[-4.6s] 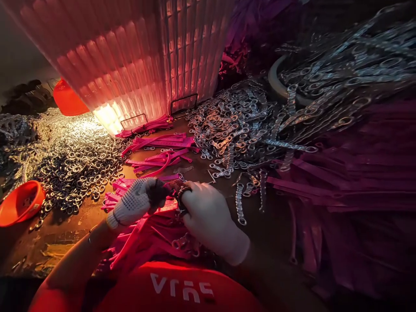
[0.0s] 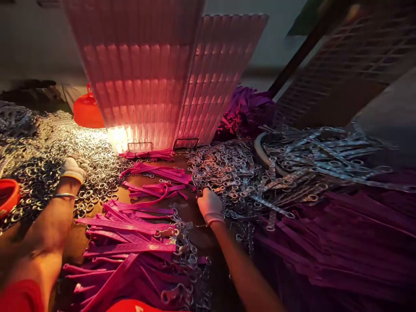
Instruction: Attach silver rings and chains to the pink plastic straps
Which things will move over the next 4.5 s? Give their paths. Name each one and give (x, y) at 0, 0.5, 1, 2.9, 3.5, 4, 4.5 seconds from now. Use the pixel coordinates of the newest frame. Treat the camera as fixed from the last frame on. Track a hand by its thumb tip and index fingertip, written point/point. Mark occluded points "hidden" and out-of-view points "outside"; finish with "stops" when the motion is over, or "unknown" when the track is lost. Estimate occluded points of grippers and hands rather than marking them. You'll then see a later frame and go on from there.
handful of silver rings: hidden (142, 207) (132, 213) (133, 186) (123, 200) (149, 193) (148, 196)
pink plastic strap: hidden hidden hidden (154, 202) (148, 205) (158, 194) (162, 196)
right hand: (204, 197)/(201, 195) (158, 200)/(148, 189) (142, 203)/(127, 193) (173, 182)/(171, 188) (164, 210)/(163, 207) (168, 216)/(160, 209) (162, 206)/(156, 205)

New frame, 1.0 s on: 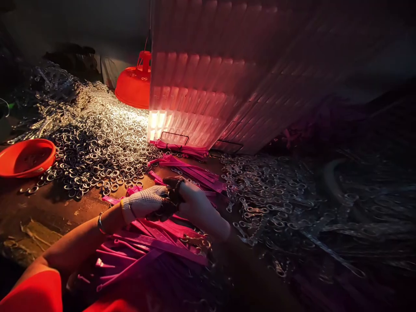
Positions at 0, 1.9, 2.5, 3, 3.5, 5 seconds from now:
handful of silver rings: (164, 206) (169, 177) (154, 189) (179, 187) (180, 191) (190, 223)
pink plastic strap: hidden (187, 200) (174, 199) (191, 192) (202, 198) (198, 226)
left hand: (176, 208)/(173, 210) (181, 164)/(185, 167) (163, 173)/(170, 177) (191, 181)/(193, 181) (196, 184)/(204, 185) (195, 224)/(195, 226)
right hand: (175, 198)/(161, 183) (217, 185)/(211, 190) (189, 209)/(187, 205) (196, 218)/(186, 207) (201, 210)/(190, 205) (210, 228)/(200, 213)

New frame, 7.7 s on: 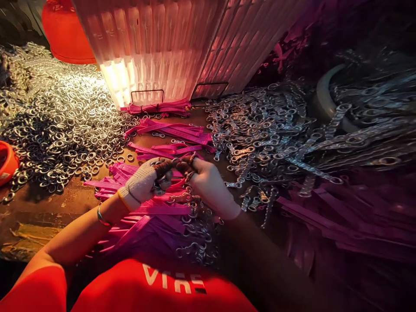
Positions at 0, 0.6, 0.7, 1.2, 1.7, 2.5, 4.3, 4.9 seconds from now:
handful of silver rings: (160, 181) hidden hidden hidden hidden hidden (127, 189) (143, 176)
pink plastic strap: (164, 152) (187, 150) (192, 149) (192, 146) (184, 149) (164, 188) (164, 187) hidden
small metal wire clip: (182, 165) (186, 180) (187, 179) (199, 175) (195, 164) (171, 177) hidden hidden
small metal wire clip: hidden hidden hidden hidden hidden hidden (219, 186) (168, 163)
left hand: (174, 162)/(168, 169) (183, 153)/(184, 155) (185, 154)/(185, 155) (187, 154)/(186, 153) (181, 158)/(181, 162) (172, 174)/(168, 181) (133, 167)/(145, 169) (145, 159)/(157, 162)
right hand: (183, 168)/(178, 168) (195, 190)/(186, 190) (196, 192)/(188, 192) (204, 182)/(192, 173) (197, 167)/(190, 163) (187, 183)/(178, 183) (235, 187)/(230, 187) (176, 174)/(168, 174)

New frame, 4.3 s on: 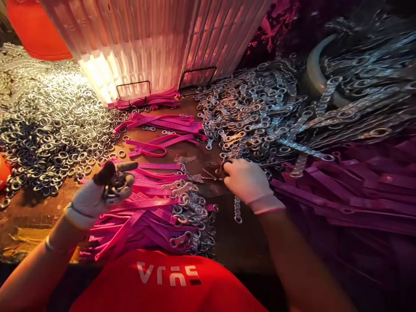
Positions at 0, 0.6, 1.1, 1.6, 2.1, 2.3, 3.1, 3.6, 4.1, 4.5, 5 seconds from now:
handful of silver rings: (114, 186) (132, 171) (126, 175) (132, 186) (145, 185) (143, 184) (136, 180) (132, 178) (158, 194) hidden hidden
pink plastic strap: (153, 149) (153, 149) (153, 149) (153, 149) (153, 149) (153, 149) (135, 148) (142, 179) (169, 192) (171, 198) (159, 198)
small metal wire clip: (211, 175) (158, 156) (148, 174) (157, 162) (161, 170) (164, 178) (153, 174) (147, 172) (177, 177) (181, 180) (170, 181)
left hand: (119, 164)/(132, 165) (132, 154)/(144, 156) (129, 160)/(136, 159) (141, 168)/(145, 168) (163, 176)/(156, 182) (160, 174)/(154, 187) (117, 157)/(117, 156) (142, 159)/(141, 163) (176, 173)/(169, 179) (175, 188)/(173, 190) (165, 189)/(165, 194)
right hand: (225, 174)/(221, 175) (166, 167)/(160, 168) (155, 180)/(153, 181) (155, 161)/(156, 158) (162, 173)/(155, 170) (172, 186)/(166, 184) (132, 149)/(134, 151) (152, 178)/(148, 182) (192, 190)/(182, 187) (191, 191)/(184, 188) (188, 191)/(180, 185)

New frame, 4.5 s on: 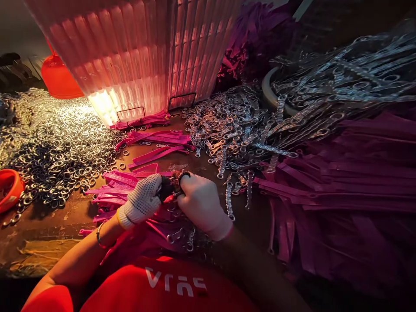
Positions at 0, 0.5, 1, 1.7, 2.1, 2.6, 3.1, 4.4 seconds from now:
handful of silver rings: hidden hidden hidden hidden hidden (161, 195) (156, 188) (147, 201)
pink plastic strap: (166, 198) (157, 199) (149, 189) (148, 188) hidden hidden hidden hidden
small metal wire clip: (174, 182) (166, 184) hidden hidden hidden hidden hidden hidden
small metal wire clip: hidden hidden hidden (214, 158) (214, 169) (167, 175) (168, 172) (161, 185)
left hand: (169, 188)/(168, 190) (162, 190)/(162, 195) (140, 188)/(147, 181) (170, 169)/(172, 168) (155, 188)/(162, 184) (172, 189)/(177, 188) (159, 165)/(168, 176) (159, 183)/(156, 191)
right hand: (183, 191)/(178, 190) (181, 192)/(175, 188) (170, 191)/(169, 186) (217, 164)/(214, 164) (215, 177)/(206, 171) (175, 177)/(164, 168) (172, 174)/(168, 167) (169, 197)/(166, 196)

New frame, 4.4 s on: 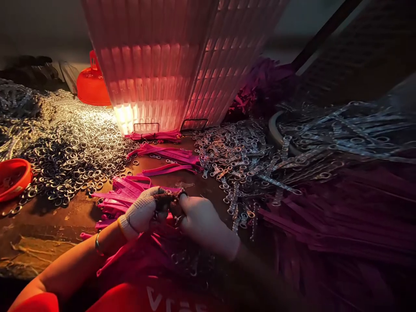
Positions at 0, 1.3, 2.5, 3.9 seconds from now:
handful of silver rings: (159, 212) hidden hidden (172, 207)
pink plastic strap: (166, 169) (154, 230) (155, 202) hidden
small metal wire clip: (173, 198) (164, 218) hidden hidden
small metal wire clip: hidden hidden (211, 181) (188, 201)
left hand: (172, 196)/(168, 204) (162, 222)/(156, 231) (142, 201)/(146, 199) (184, 192)/(182, 199)
right hand: (179, 211)/(176, 210) (177, 229)/(170, 226) (211, 191)/(206, 188) (190, 209)/(187, 213)

